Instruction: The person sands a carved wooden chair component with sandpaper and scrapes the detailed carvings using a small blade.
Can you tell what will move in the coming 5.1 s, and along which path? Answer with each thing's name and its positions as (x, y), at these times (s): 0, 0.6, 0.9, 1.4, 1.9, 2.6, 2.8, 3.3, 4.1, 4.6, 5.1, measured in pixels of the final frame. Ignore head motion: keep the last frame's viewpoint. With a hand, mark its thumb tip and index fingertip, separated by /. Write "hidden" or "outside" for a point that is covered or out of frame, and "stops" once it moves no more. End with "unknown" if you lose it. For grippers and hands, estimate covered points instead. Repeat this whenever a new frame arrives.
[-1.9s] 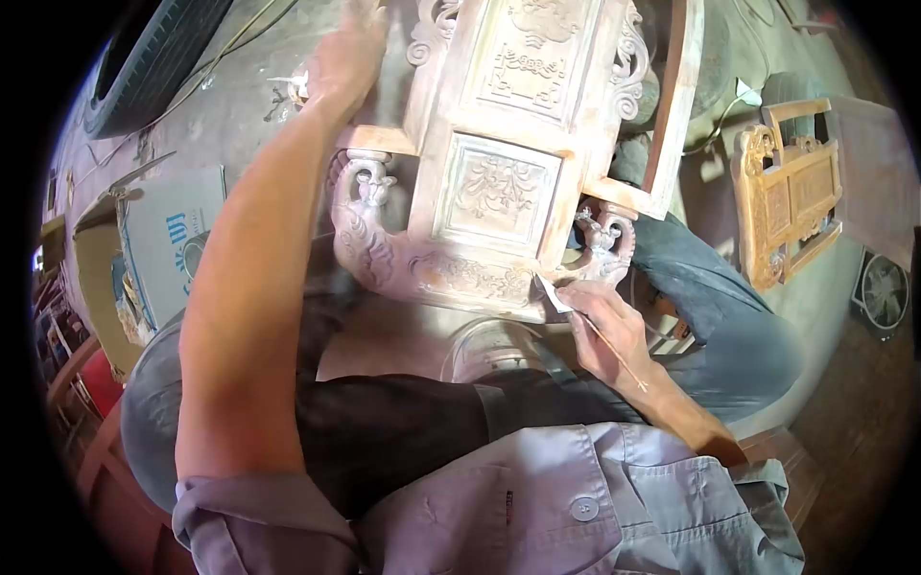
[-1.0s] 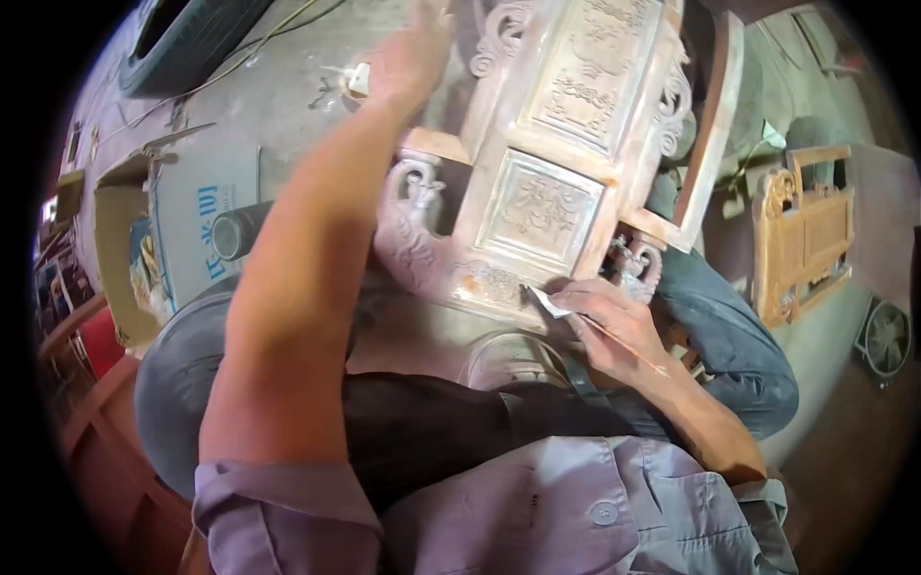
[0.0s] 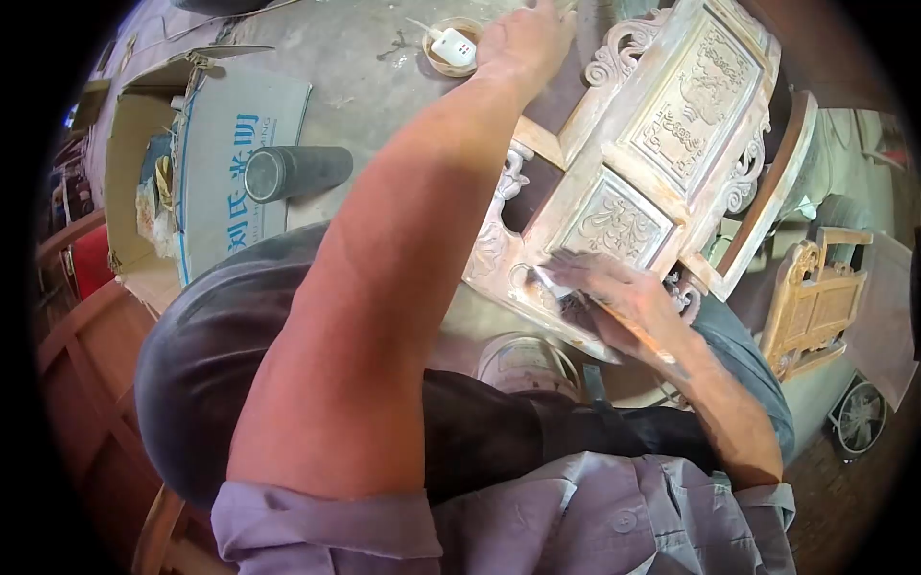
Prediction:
orange scraper blade: (630, 328) (626, 320) (612, 286) (733, 350) (759, 366) (723, 287) (725, 310) (671, 326) (646, 431) (601, 417) (578, 404)
small folded sandpaper: (553, 282) (538, 275) (521, 276) (668, 309) (719, 307) (673, 344) (662, 346) (631, 351) (608, 352) (582, 340) (568, 330)
left hand: (567, 26)/(548, 1) (567, 22)/outside (568, 22)/outside (573, 19)/(547, 2) (541, 64)/(496, 48) (542, 63)/(501, 58) stops
right hand: (589, 301)/(561, 281) (574, 301)/(539, 271) (568, 276)/(523, 264) (687, 315)/(678, 313) (738, 324)/(726, 316) (702, 310)/(684, 311) (710, 336)/(713, 305) (660, 383)/(658, 338) (618, 390)/(630, 358) (597, 375)/(597, 349) (580, 362)/(585, 335)

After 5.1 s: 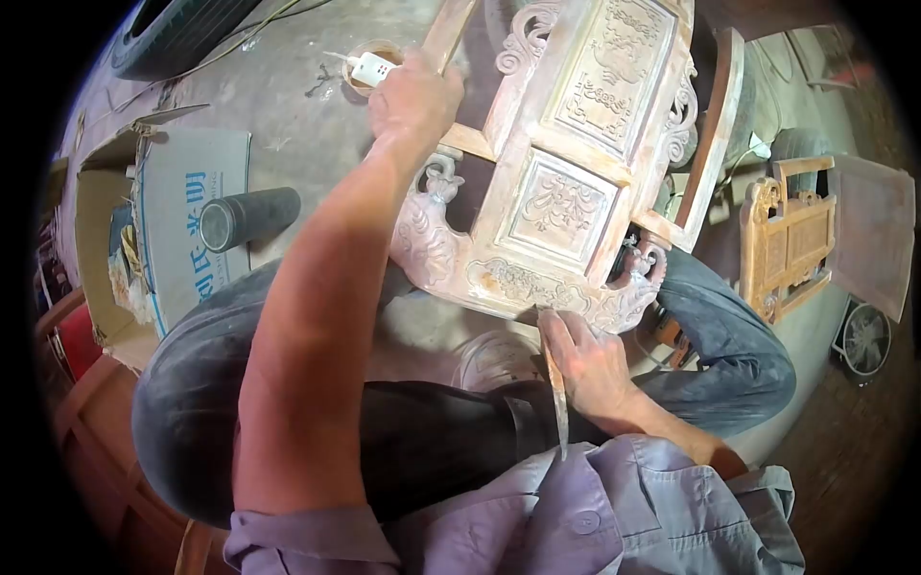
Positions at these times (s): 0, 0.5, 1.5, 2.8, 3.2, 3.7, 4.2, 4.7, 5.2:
orange scraper blade: (557, 385) (557, 390) (554, 392) (589, 375) (607, 393) (524, 305) (522, 301) stops
small folded sandpaper: (531, 315) (529, 314) (529, 316) (522, 315) (555, 325) hidden hidden hidden hidden
right hand: (551, 343)/(549, 316) (551, 346)/(548, 318) (548, 343)/(547, 319) (552, 352)/(540, 327) (595, 365)/(573, 335) (551, 341)/(509, 297) (545, 338)/(508, 295) (542, 330)/(507, 290) (539, 327)/(503, 286)

